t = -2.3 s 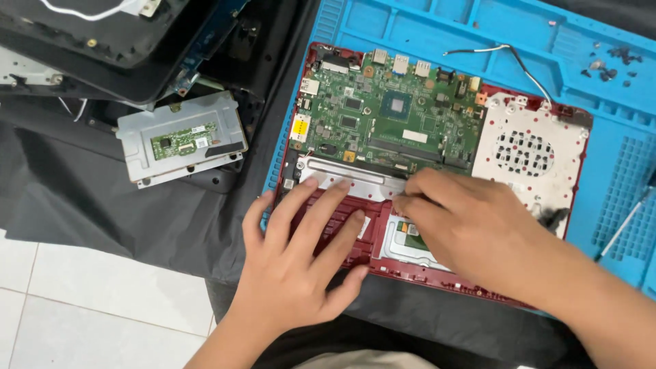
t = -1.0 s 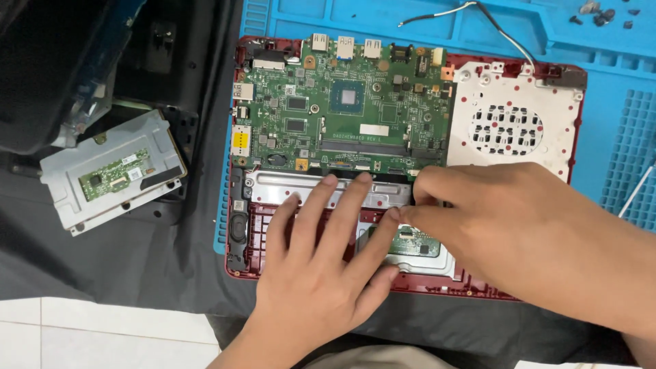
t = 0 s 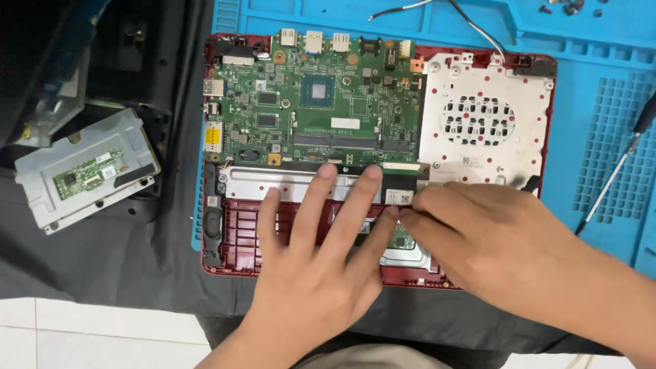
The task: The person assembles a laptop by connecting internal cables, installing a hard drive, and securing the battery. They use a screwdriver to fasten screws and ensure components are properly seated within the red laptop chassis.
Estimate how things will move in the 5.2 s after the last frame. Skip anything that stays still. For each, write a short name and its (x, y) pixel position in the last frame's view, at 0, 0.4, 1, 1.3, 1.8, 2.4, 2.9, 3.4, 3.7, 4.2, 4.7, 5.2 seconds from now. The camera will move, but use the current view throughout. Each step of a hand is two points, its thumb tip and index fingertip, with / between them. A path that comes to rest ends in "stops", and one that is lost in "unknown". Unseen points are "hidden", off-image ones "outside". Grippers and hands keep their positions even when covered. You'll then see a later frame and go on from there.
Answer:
black laptop speaker with wire: (531, 184) (541, 183) (529, 195) (529, 194) (518, 189) (545, 180) (570, 173) (590, 197) (589, 208) (590, 211) (545, 199) (568, 205)
left hand: (370, 256)/(385, 213) (386, 262)/(375, 215) (395, 266)/(381, 216) (395, 267)/(383, 213) (397, 271)/(383, 211) (404, 285)/(389, 213) (407, 286)/(399, 220) (434, 300)/(397, 226) (436, 298)/(400, 226) (426, 291)/(401, 225) (435, 308)/(396, 225) (443, 302)/(404, 224)
right hand: (440, 250)/(413, 223) (442, 245)/(418, 216) (444, 266)/(416, 228) (437, 259)/(417, 222) (442, 261)/(415, 225) (459, 251)/(429, 217) (472, 243)/(443, 210) (470, 256)/(448, 219) (462, 250)/(448, 222) (464, 250)/(448, 218) (470, 265)/(437, 224) (472, 260)/(448, 222)

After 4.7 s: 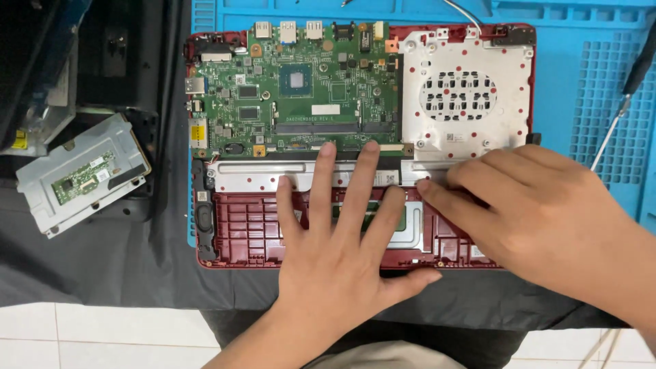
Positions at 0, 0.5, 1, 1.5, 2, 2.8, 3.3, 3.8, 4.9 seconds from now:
black laptop speaker with wire: (533, 139) (546, 144) (551, 139) hidden hidden (504, 213) (503, 215) (501, 220) (518, 212)
left hand: (438, 270)/(392, 191) (446, 263)/(401, 189) (445, 269)/(411, 188) (445, 264)/(427, 193) (442, 267)/(430, 198) (446, 266)/(430, 195) (446, 265)/(428, 196) (445, 262)/(426, 196) (519, 342)/(530, 275)
right hand: (473, 227)/(436, 188) (475, 221)/(446, 184) (478, 225)/(447, 184) (481, 236)/(453, 206) (486, 230)/(466, 202) (522, 239)/(517, 146) (523, 220)/(511, 175) (514, 212)/(516, 168) (539, 247)/(537, 185)

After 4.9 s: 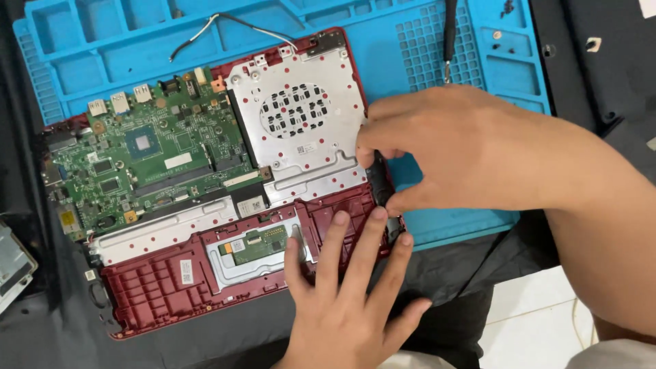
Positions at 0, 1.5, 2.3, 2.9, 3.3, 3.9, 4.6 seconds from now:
black laptop battery: hidden hidden outside outside outside (245, 305) (219, 275)
black laptop speaker with wire: (381, 187) (403, 194) stops
left hand: (423, 302)/(403, 238) (440, 308)/(392, 232) unknown
right hand: (392, 212)/(373, 161) outside outside outside outside (397, 317)/(338, 254) (326, 292)/(273, 234)

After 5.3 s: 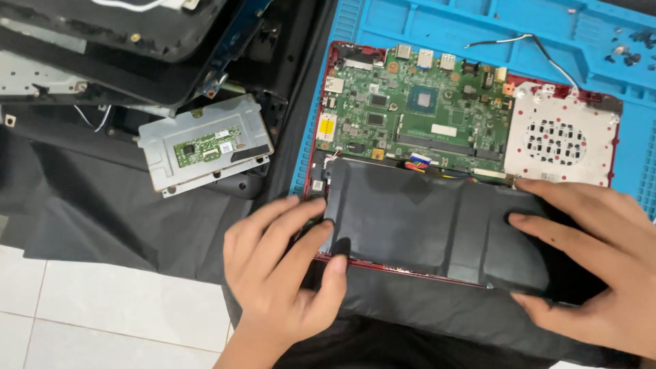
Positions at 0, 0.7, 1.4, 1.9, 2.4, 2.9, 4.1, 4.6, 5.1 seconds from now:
black laptop battery: (456, 228) (447, 223) (446, 225) (454, 224) (452, 224) (462, 222) (464, 232) (444, 221) (434, 225)
left hand: (341, 258)/(325, 230) (327, 247)/(322, 218) (326, 232)/(314, 190) (328, 230)/(318, 199) (322, 228)/(317, 198) (315, 223)/(319, 199) (339, 240)/(344, 212) (348, 243)/(324, 215) (370, 258)/(339, 201)
right hand: (524, 288)/(521, 218) (518, 283)/(509, 211) (510, 282)/(515, 220) (551, 241)/(566, 196) (574, 218)/(582, 206) (564, 213)/(571, 196) (518, 263)/(527, 203) (514, 245)/(535, 192) (467, 269)/(470, 220)

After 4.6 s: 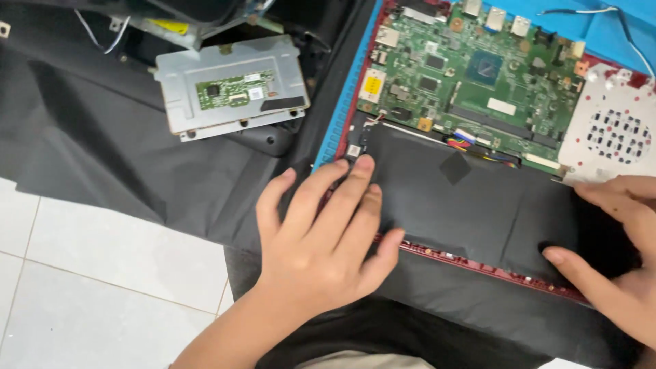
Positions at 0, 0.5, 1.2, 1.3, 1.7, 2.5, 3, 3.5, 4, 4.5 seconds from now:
black laptop battery: (492, 213) (480, 218) (473, 233) (468, 232) (469, 230) (471, 228) (471, 228) (462, 234) (455, 232) (448, 230)
left hand: (392, 223)/(368, 190) (412, 242)/(387, 177) (445, 188)/(453, 141) (447, 191)/(453, 141) (445, 194)/(444, 144) (454, 198)/(450, 143) (431, 144)/(431, 138) (432, 147)/(425, 140) (435, 140)/(429, 137) (432, 141)/(427, 139)
right hand: (555, 249)/(593, 195) (508, 267)/(522, 216) (471, 161)/(473, 145) (468, 159)/(471, 146) (464, 153)/(469, 141) (472, 156)/(480, 145) (474, 154)/(484, 144) (472, 155)/(487, 154) (467, 152)/(481, 152) (474, 160)/(478, 152)

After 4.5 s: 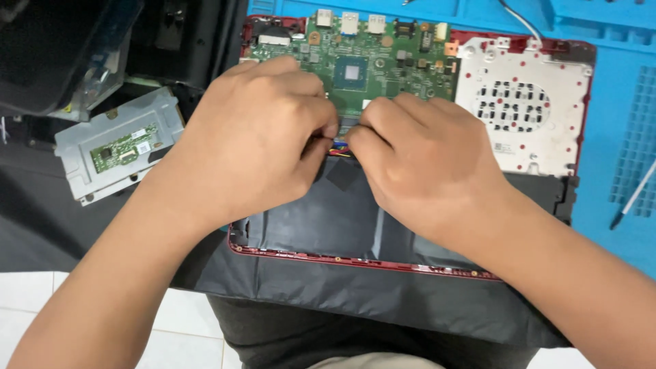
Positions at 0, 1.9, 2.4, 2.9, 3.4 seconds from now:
black laptop battery: (384, 223) (305, 200) (315, 202) (395, 219) (395, 219)
black-handled screwdriver: hidden hidden hidden outside (601, 36)
left hand: (321, 144)/(314, 143) (258, 140)/(255, 125) (262, 144)/(264, 122) (387, 191)/(391, 122) (375, 197)/(377, 169)

